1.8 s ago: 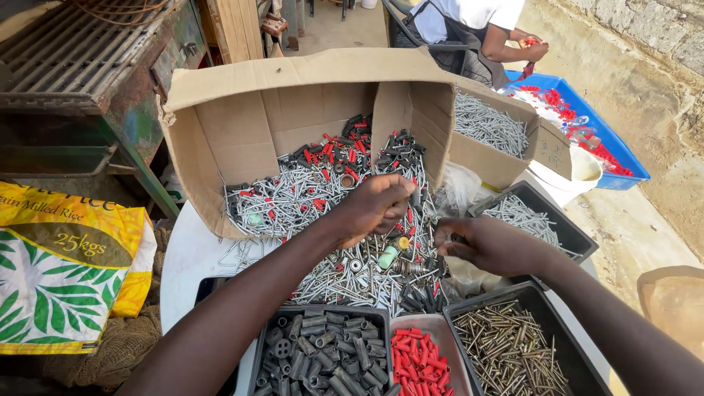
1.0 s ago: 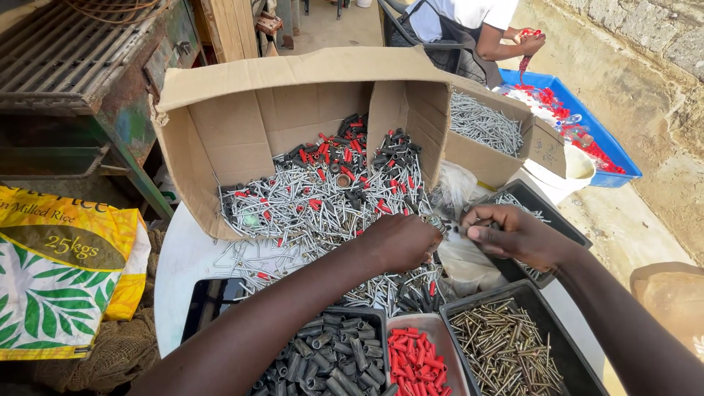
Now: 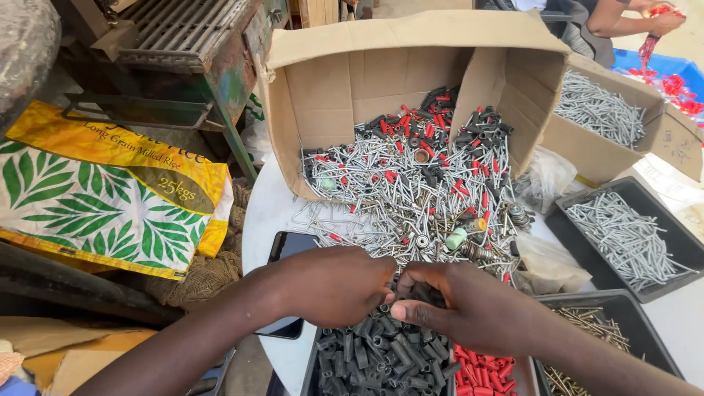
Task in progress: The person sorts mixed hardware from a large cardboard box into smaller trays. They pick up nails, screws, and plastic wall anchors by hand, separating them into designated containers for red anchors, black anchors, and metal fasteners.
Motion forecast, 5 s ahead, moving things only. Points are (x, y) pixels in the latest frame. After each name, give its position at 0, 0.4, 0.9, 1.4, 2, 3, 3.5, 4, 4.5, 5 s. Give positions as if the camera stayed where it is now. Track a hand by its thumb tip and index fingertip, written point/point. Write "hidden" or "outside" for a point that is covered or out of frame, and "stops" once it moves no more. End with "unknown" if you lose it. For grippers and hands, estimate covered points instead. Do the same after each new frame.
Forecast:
left hand: (382, 295)/(379, 296) (380, 292)/(359, 298) (350, 271)/(384, 289) (407, 374)/(408, 291) (358, 318)/(373, 267) (397, 326)/(403, 284) (388, 328)/(405, 295) (389, 329)/(404, 295) (389, 328)/(403, 302) (398, 340)/(409, 310)
right hand: (392, 308)/(404, 313) (423, 331)/(404, 313) (464, 324)/(430, 312) (598, 236)/(577, 225) (528, 252)/(517, 238) (485, 289)/(505, 282) (492, 282)/(513, 286) (501, 236)/(496, 253) (469, 278)/(481, 274) (476, 264)/(495, 273)

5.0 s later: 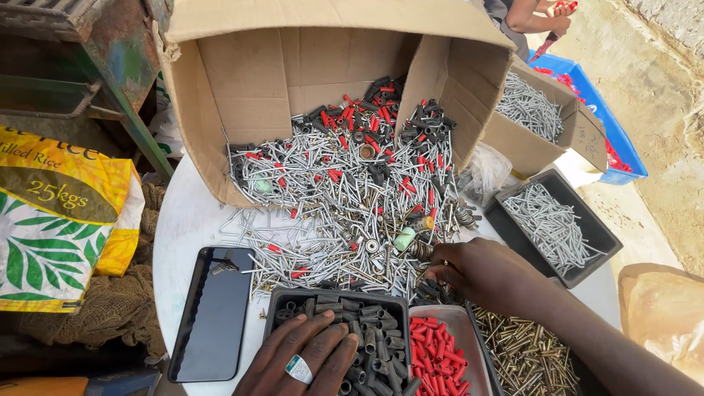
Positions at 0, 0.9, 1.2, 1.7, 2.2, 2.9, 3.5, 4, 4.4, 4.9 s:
handful of black wall anchors: hidden hidden hidden hidden hidden (449, 284) (505, 210) (498, 237) (491, 240) (483, 243)
handful of black wall anchors: hidden hidden hidden hidden hidden hidden hidden (425, 231) (412, 244) (419, 253)
left hand: (354, 375)/(363, 337) (361, 375)/(358, 351) (361, 375)/(358, 353) (361, 378)/(358, 354) (358, 357)/(380, 327) (412, 286)/(404, 281) (427, 288)/(437, 283) (434, 241)/(436, 252) (431, 255)/(419, 263) (420, 305)/(414, 301)
right hand: (427, 270)/(444, 276) (434, 308)/(443, 307) (424, 297)/(420, 261) (433, 285)/(437, 268) (454, 234)/(471, 263) (438, 303)/(438, 296) (504, 190)/(500, 203) (476, 212)/(478, 237) (440, 292)/(452, 277) (452, 256)/(452, 255)

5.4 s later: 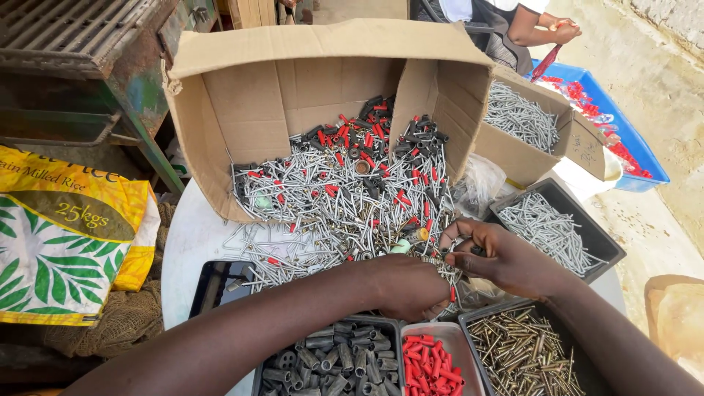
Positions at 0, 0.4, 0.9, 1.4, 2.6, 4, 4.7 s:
short black plastic ring: hidden (427, 305) (419, 266) (402, 225) (425, 312) stops
handful of black wall anchors: (471, 247) (481, 239) (480, 240) (483, 231) (474, 254) (470, 273) (475, 281)
handful of black wall anchors: (421, 272) (426, 280) (408, 245) (376, 213) (367, 220) (398, 241) hidden
left hand: (420, 311)/(421, 314) (430, 296)/(427, 295) (410, 257)/(407, 258) (400, 217)/(399, 218) (387, 226)/(395, 227) (437, 243)/(429, 251) (430, 265)/(455, 250)
right hand: (445, 258)/(442, 255) (456, 242)/(454, 237) (456, 245)/(454, 239) (468, 235)/(461, 225) (460, 226)/(437, 237) (447, 251)/(423, 216) (455, 270)/(416, 218)

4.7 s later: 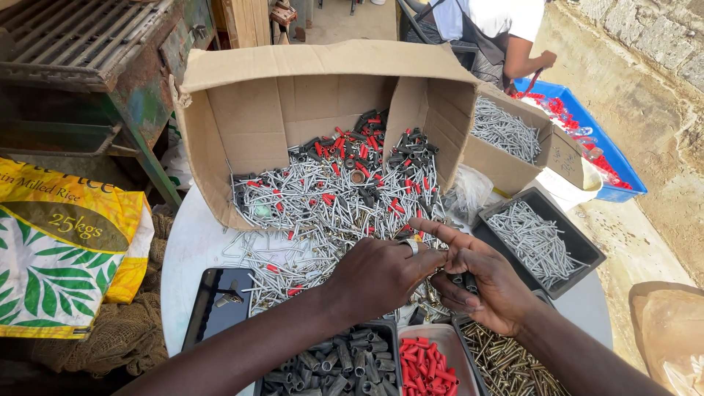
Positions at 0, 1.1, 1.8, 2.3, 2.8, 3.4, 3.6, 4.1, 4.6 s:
handful of black wall anchors: (463, 282) (452, 251) hidden hidden hidden hidden hidden hidden hidden
handful of black wall anchors: hidden hidden (325, 232) (311, 271) hidden hidden hidden (321, 268) (298, 247)
left hand: (421, 268)/(444, 254) (412, 304)/(407, 291) (364, 225)/(345, 244) (341, 272)/(319, 290) (319, 309)/(317, 294) (343, 293)/(335, 289) (327, 307)/(344, 300) (344, 277)/(337, 279) (301, 234)/(314, 248)
right hand: (444, 272)/(408, 224) (427, 245)/(424, 267) (376, 293)/(371, 296) (347, 312)/(359, 293) (361, 259)/(351, 271) (364, 263)/(376, 277) (382, 308)/(362, 293) (375, 312)/(365, 294) (370, 300)/(376, 293)

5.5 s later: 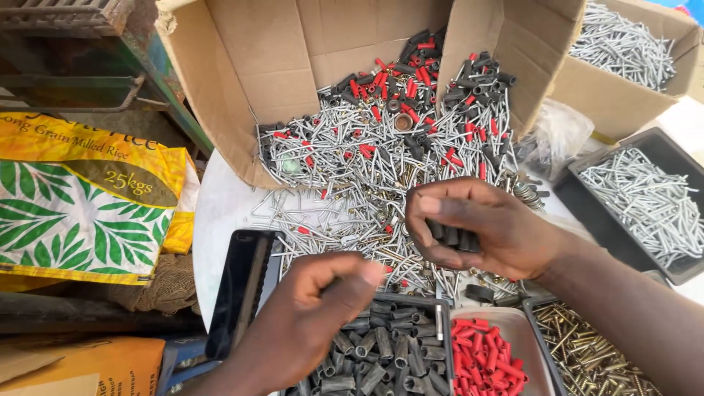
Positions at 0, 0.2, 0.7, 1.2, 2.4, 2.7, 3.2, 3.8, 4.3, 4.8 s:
handful of black wall anchors: (453, 234) (457, 210) (451, 212) hidden hidden hidden hidden hidden hidden hidden
left hand: (380, 269)/(373, 307) (425, 329)/(389, 336) (410, 333)/(403, 336) (420, 335)/(467, 322) (293, 290)/(357, 314) (316, 328)/(372, 299) (331, 348)/(378, 295) (303, 365)/(357, 276) (261, 377)/(343, 298) outside/(329, 313)
right hand: (422, 209)/(429, 245) (424, 178)/(433, 213) (422, 176)/(438, 216) (429, 173)/(441, 213) (419, 335)/(373, 316) (479, 357)/(383, 318) outside/(384, 312) (456, 374)/(474, 358) (466, 375)/(459, 356) outside

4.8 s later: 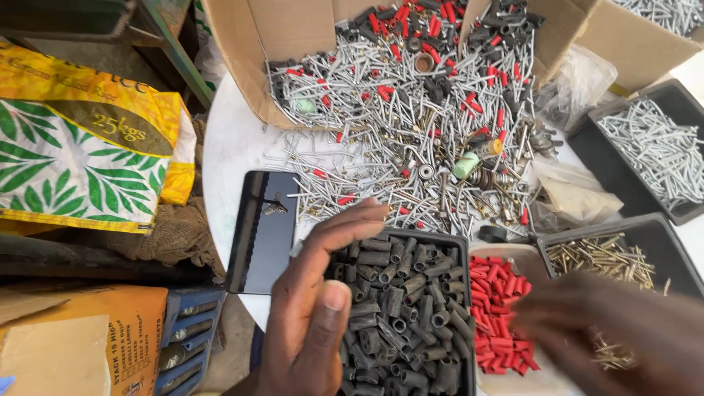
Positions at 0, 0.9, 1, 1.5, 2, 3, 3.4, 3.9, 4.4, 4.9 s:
left hand: (333, 287)/(382, 225) (275, 303)/(318, 258) (283, 326)/(318, 259) (382, 269)/(397, 243) (404, 237)/(409, 237) (445, 95)/(439, 70) (442, 101)/(446, 66) (439, 105)/(448, 66) (465, 58)/(470, 51) (548, 38)/(528, 16)
right hand: (520, 327)/(508, 318) (508, 277)/(524, 280) (500, 271)/(526, 281) (511, 172)/(508, 138) (491, 232)/(513, 226) (519, 60)/(530, 14) (505, 71)/(524, 14) (480, 77)/(500, 15) (494, 124)/(477, 99) (600, 42)/(585, 36)

